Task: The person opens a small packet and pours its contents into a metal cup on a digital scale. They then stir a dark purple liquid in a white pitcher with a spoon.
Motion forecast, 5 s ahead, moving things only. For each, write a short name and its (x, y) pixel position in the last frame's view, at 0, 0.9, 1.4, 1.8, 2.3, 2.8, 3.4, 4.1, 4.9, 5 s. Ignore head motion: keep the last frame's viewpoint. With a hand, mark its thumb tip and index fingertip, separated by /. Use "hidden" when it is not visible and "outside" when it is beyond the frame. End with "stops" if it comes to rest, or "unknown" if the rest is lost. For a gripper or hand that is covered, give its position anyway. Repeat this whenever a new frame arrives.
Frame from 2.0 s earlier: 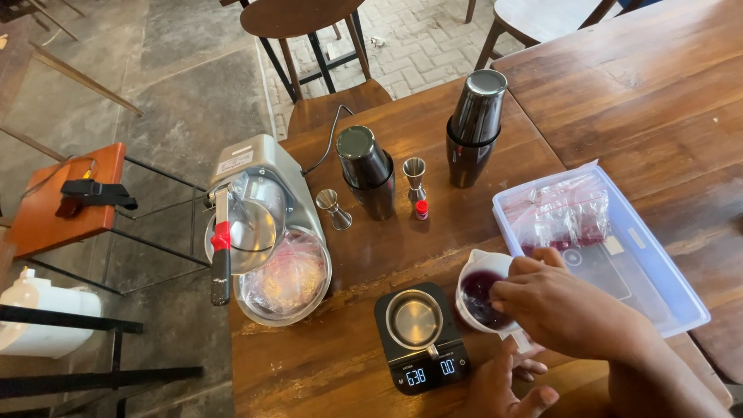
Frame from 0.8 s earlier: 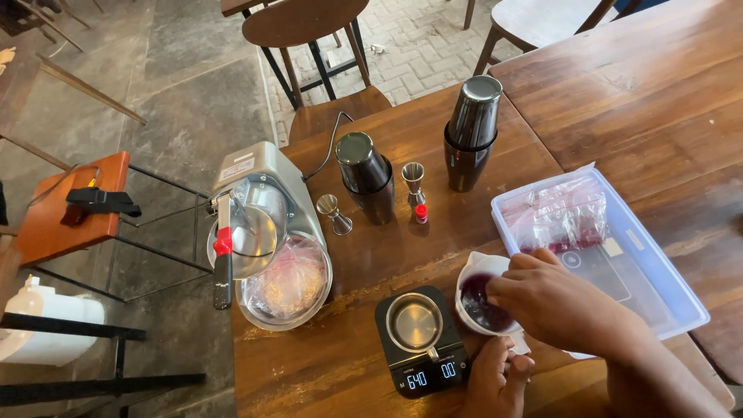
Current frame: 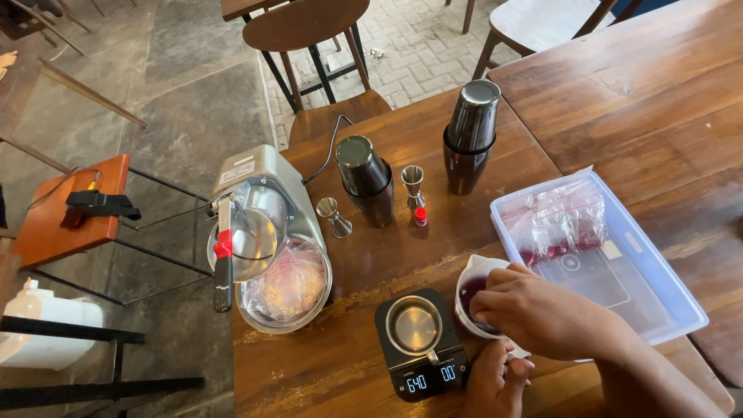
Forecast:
right hand: (487, 320)/(497, 329) (490, 298)/(496, 307) (494, 296)/(500, 307) (496, 306)/(513, 321) (499, 313)/(516, 325) (493, 317)/(511, 330) (489, 319)/(503, 331) (495, 299)/(507, 313) (477, 314)/(490, 324) (487, 312)/(503, 326)

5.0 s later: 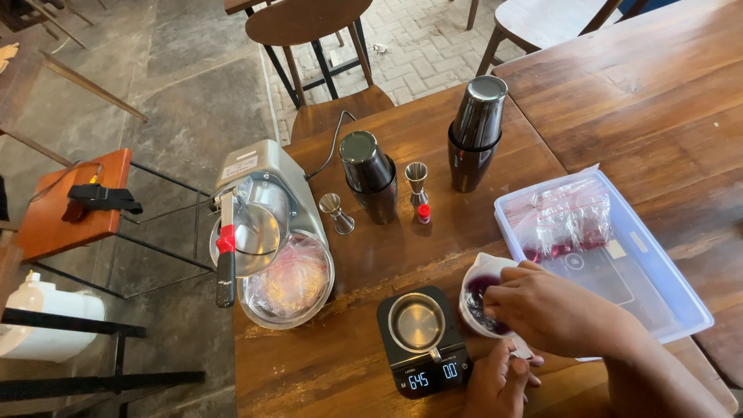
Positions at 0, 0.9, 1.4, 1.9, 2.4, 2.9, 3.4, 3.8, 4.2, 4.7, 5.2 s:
right hand: (491, 310)/(507, 324) (477, 314)/(494, 323) (483, 307)/(493, 318) (476, 301)/(480, 300) (483, 296)/(482, 295) (495, 308)/(499, 316) (491, 310)/(509, 324) (482, 306)/(496, 315) (494, 294)/(502, 305) (491, 299)/(521, 313) (491, 307)/(505, 322)

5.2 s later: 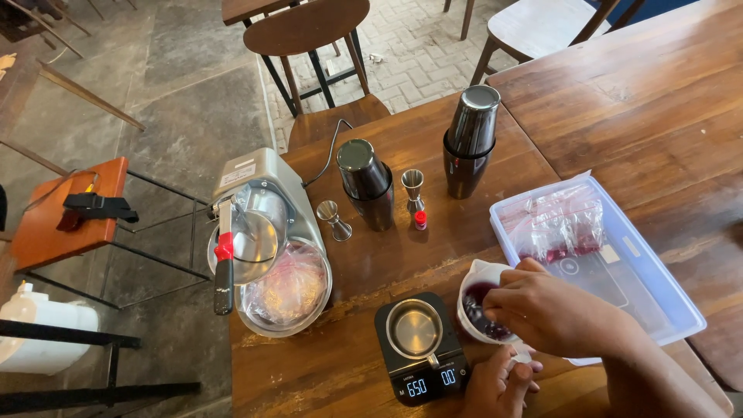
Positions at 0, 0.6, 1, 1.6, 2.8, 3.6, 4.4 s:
right hand: (487, 311)/(501, 326) (499, 311)/(511, 324) (484, 318)/(502, 332) (491, 322)/(505, 336) (498, 295)/(511, 310) (483, 308)/(495, 322) (498, 311)/(517, 327)

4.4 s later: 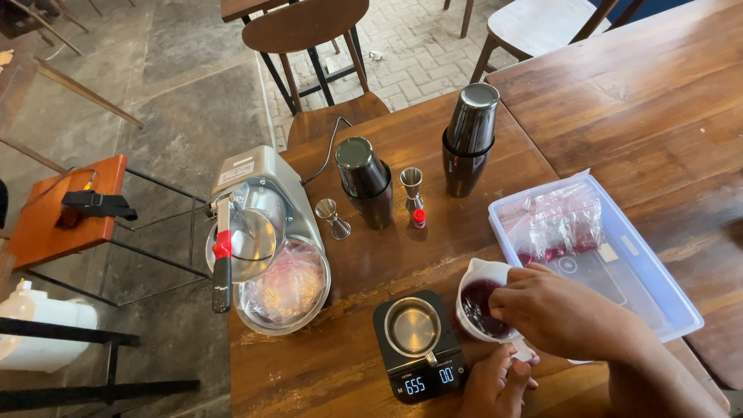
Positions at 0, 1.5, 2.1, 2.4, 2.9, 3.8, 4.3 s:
left hand: (524, 359)/(530, 353) (524, 360)/(534, 355) (516, 357)/(541, 357) (518, 359)/(539, 355) (536, 382)/(531, 356) (546, 385)/(531, 365) (544, 386)/(529, 360)
right hand: (497, 309)/(516, 324) (484, 315)/(503, 327) (495, 316)/(515, 331) (484, 305)/(489, 314) (491, 304)/(491, 316) (490, 309)/(507, 323) (481, 312)/(501, 324)

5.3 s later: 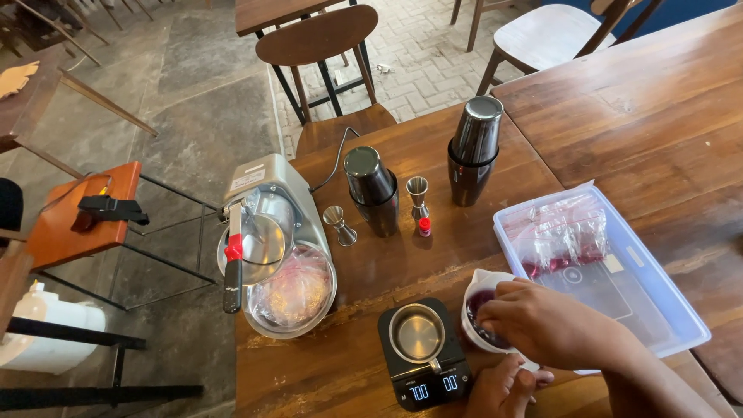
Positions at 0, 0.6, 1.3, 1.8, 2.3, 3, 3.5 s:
metal spoon: (478, 324) (478, 323) (485, 326) (490, 320) (488, 328) (486, 317) (493, 318)
right hand: (484, 324)/(492, 336) (489, 326)/(498, 337) (504, 317)/(517, 331) (500, 322)/(519, 336) (499, 322)/(515, 335) (503, 307)/(506, 318) (504, 314)/(517, 329)

